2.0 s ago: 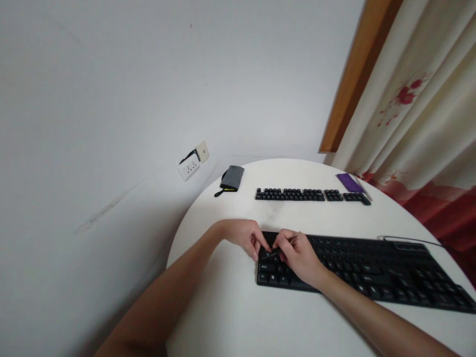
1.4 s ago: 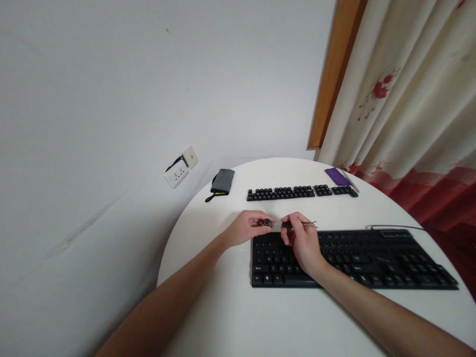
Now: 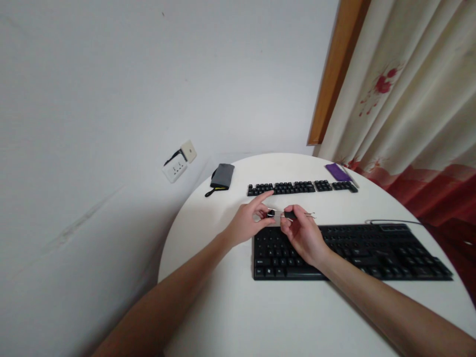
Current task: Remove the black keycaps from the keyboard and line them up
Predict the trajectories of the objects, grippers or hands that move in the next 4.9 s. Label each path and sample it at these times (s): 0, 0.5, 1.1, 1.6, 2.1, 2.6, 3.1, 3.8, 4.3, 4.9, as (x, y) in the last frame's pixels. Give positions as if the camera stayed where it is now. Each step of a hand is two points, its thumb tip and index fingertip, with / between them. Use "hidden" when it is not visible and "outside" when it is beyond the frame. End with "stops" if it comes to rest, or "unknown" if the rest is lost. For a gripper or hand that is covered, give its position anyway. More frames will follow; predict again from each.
wire keycap puller: (290, 215) (285, 217) (287, 217) (287, 218) (286, 218) (286, 219) (287, 219) (286, 219) (287, 218) (281, 227)
wide black keycap: (271, 213) (266, 218) (252, 203) (250, 202) (249, 200) stops
left hand: (274, 221)/(272, 192) (273, 224)/(280, 199) (255, 206)/(251, 202) (251, 206)/(247, 198) (249, 204)/(245, 193) (249, 202)/(244, 191) (249, 202)/(244, 190) (249, 202)/(245, 190) (250, 200)/(245, 192) (265, 213)/(269, 215)
right hand: (295, 205)/(288, 210) (290, 207)/(283, 212) (291, 207)/(285, 213) (291, 208)/(284, 214) (290, 209)/(284, 216) (290, 209)/(284, 216) (289, 209)/(283, 216) (289, 209)/(283, 216) (290, 208)/(284, 216) (277, 232)/(272, 228)

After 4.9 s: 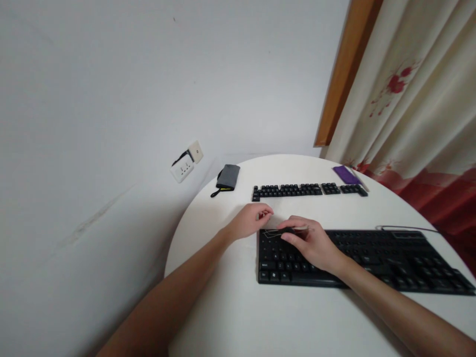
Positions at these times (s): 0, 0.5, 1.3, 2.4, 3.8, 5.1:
wire keycap puller: (287, 230) (283, 236) (281, 233) (295, 221) stops
black keycap: hidden hidden (277, 250) (284, 233) (286, 232) (267, 211)
left hand: (270, 215)/(274, 217) (272, 217)/(275, 220) (275, 221)/(277, 224) (282, 236)/(289, 231) (286, 234)/(291, 235) (268, 214)/(268, 210)
right hand: (282, 235)/(278, 230) (278, 242)/(273, 247) (279, 230)/(282, 245) (294, 212)/(292, 226) (295, 211)/(293, 229) (293, 212)/(290, 225)

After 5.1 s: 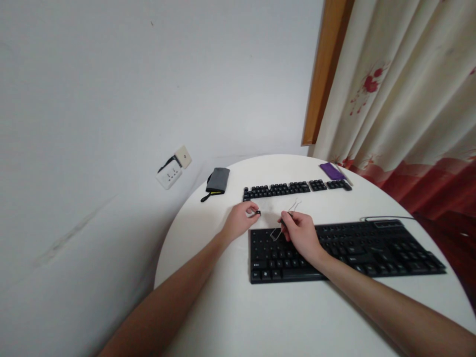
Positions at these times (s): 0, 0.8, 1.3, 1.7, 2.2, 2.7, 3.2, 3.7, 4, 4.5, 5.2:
wire keycap puller: (284, 220) (266, 210) (263, 200) (260, 196) (259, 196) (260, 196) (284, 201) (280, 238) (277, 247) (279, 235) (291, 224)
black keycap: (257, 212) (257, 213) (257, 204) (253, 201) stops
black keycap: hidden hidden hidden hidden hidden hidden hidden hidden hidden (275, 253) (274, 230)
left hand: (258, 215)/(258, 211) (232, 192)/(236, 192) (227, 189)/(232, 189) (227, 189)/(233, 189) (228, 189)/(234, 189) (228, 189)/(234, 190) (233, 191)/(239, 192) (253, 204)/(258, 207) (254, 205)/(258, 208) (255, 206)/(259, 208) (274, 235)/(273, 228)
right hand: (281, 211)/(279, 224) (262, 221)/(265, 222) (260, 208)/(262, 209) (259, 205)/(259, 205) (257, 205)/(258, 205) (257, 204)/(258, 205) (279, 190)/(273, 198) (276, 238)/(276, 244) (269, 253)/(271, 257) (275, 228)/(277, 243) (287, 219)/(282, 230)

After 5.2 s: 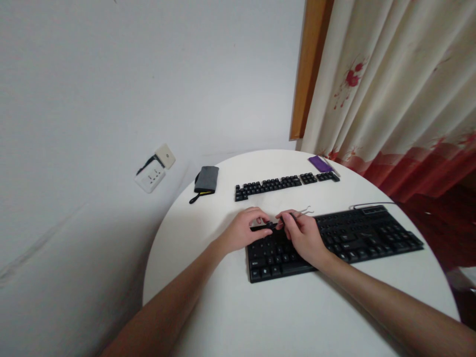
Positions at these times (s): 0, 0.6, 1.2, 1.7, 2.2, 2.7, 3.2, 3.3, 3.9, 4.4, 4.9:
wire keycap puller: (288, 219) (284, 220) (287, 217) (286, 217) (288, 214) (283, 227) (284, 225) (286, 221) (263, 197) (262, 197) (258, 193)
black keycap: (271, 226) (270, 231) (271, 227) (271, 228) (269, 221) (269, 225) (271, 222) (273, 220) (257, 203) (254, 202) (251, 198)
left hand: (271, 231)/(270, 224) (271, 233)/(274, 229) (272, 230)/(279, 227) (272, 232)/(277, 232) (272, 226)/(272, 219) (275, 234)/(268, 222) (262, 213)/(264, 212) (247, 200)/(254, 203) (222, 187)/(232, 194) stops
right hand: (284, 214)/(278, 226) (280, 216)/(275, 228) (283, 211)/(276, 219) (281, 211)/(274, 221) (287, 211)/(278, 212) (273, 229)/(267, 226) (275, 227)/(272, 224) (276, 224)/(275, 222) (259, 204)/(261, 207) (260, 206)/(262, 208) (256, 200)/(257, 202)

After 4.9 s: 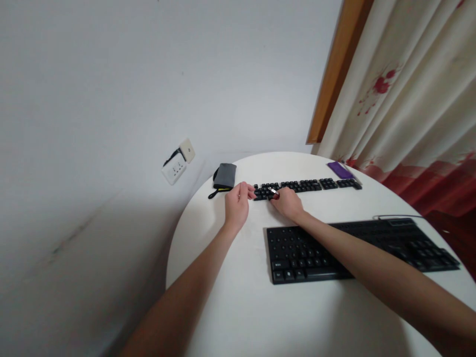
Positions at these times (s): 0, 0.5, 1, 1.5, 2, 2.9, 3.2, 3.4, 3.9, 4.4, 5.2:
wire keycap puller: (277, 193) (275, 192) (274, 192) (273, 192) (315, 195) (319, 238) (317, 239) (317, 238) (311, 243) (316, 233) (320, 228)
black keycap: hidden hidden hidden hidden hidden hidden hidden hidden hidden (305, 249) (295, 225)
left hand: (245, 182)/(254, 191) (245, 182)/(254, 191) (243, 181)/(254, 192) (244, 182)/(254, 192) (249, 184)/(258, 194) (265, 195)/(271, 206) (266, 195)/(271, 207) (267, 196)/(272, 208) (271, 198)/(274, 209) (272, 199)/(275, 210) (294, 226)/(298, 222)
right hand: (274, 200)/(275, 202) (273, 200)/(274, 202) (273, 200)/(274, 202) (272, 200)/(273, 201) (315, 184)/(302, 190) (306, 236)/(313, 246) (305, 237)/(311, 246) (305, 235)/(311, 245) (300, 240)/(305, 250) (309, 228)/(310, 243) (314, 224)/(304, 226)

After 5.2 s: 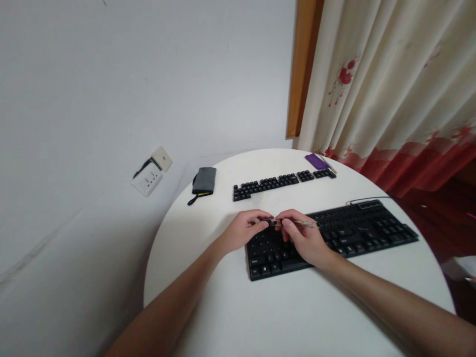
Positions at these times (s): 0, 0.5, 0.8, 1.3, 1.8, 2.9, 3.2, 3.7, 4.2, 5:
wire keycap puller: (290, 222) (285, 222) (284, 221) (286, 220) (289, 219) (285, 231) (285, 231) (279, 202) (263, 196) (258, 192)
black keycap: (269, 222) (268, 223) (268, 223) (268, 223) (268, 220) (271, 225) (271, 225) (271, 205) (257, 200) (255, 196)
left hand: (268, 223)/(273, 219) (269, 228)/(271, 219) (269, 230)/(270, 216) (269, 228)/(273, 219) (269, 224)/(271, 219) (272, 231)/(271, 222) (274, 231)/(268, 227) (244, 200)/(250, 208) (232, 191)/(239, 203) (231, 191)/(239, 202)
right hand: (283, 220)/(276, 223) (281, 219)/(273, 222) (280, 220)/(272, 222) (280, 218)/(273, 223) (284, 213)/(279, 222) (278, 231)/(271, 223) (276, 231)/(271, 227) (272, 208)/(274, 208) (261, 202)/(264, 205) (258, 199)/(258, 200)

